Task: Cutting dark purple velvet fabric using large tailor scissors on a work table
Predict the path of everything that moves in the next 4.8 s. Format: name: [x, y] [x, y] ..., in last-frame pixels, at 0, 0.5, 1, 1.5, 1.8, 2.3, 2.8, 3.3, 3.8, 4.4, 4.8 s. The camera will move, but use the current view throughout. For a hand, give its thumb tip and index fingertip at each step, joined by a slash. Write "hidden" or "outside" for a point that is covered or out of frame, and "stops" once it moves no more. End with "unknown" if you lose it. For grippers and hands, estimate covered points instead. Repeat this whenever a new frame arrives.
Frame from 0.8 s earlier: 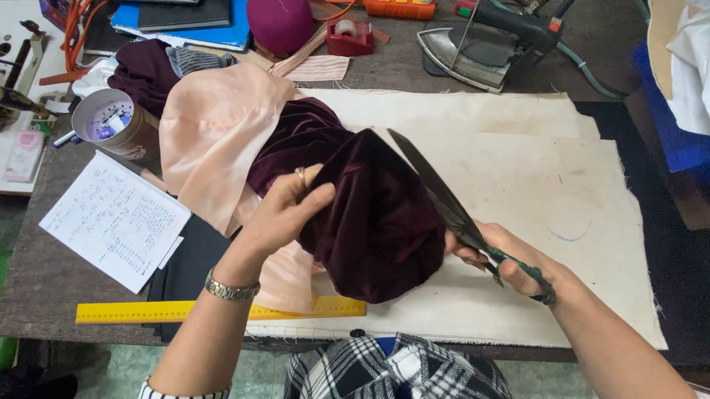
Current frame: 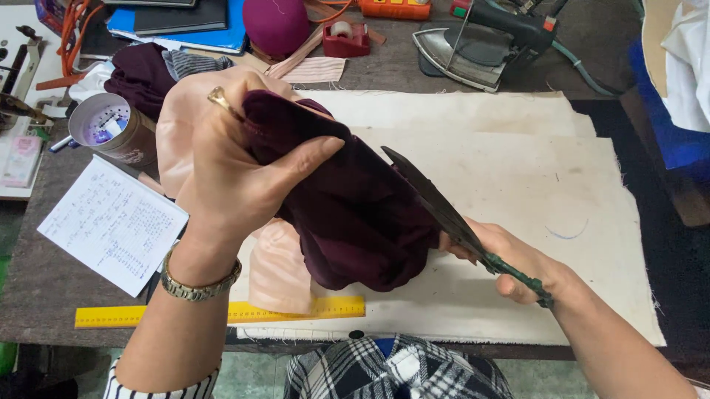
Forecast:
dark purple velvet fabric: [349, 199] [343, 198] [349, 204] [351, 208] [351, 211] [350, 211] [354, 221] [350, 209] stops
large tailor scissors with green handles: [464, 231] [458, 226] [458, 228] [453, 228] [449, 226] [447, 222] [449, 226] [464, 228] stops
left hand: [339, 138]/[299, 113] [319, 120]/[287, 113] [339, 154]/[308, 120] [350, 159]/[327, 129] [353, 159]/[312, 143] [349, 161]/[309, 144] [352, 178]/[343, 177] [272, 145]/[300, 145] [342, 152]/[319, 134] [333, 145]/[276, 154] [327, 144]/[276, 154]
right hand: [509, 281]/[445, 255] [501, 278]/[455, 256] [503, 271]/[452, 261] [500, 273]/[440, 259] [498, 271]/[429, 253] [489, 265]/[458, 258] [495, 275]/[445, 259] [513, 282]/[455, 258] [513, 274]/[452, 264] [514, 272]/[446, 262] [510, 272]/[452, 261]

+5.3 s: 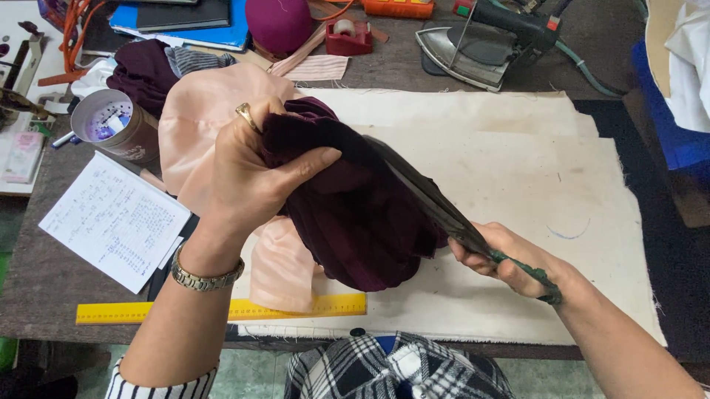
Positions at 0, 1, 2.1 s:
dark purple velvet fabric: [355, 202] [361, 210] [359, 218]
left hand: [337, 147]/[306, 137] [353, 168]/[314, 158] [359, 175]/[346, 164]

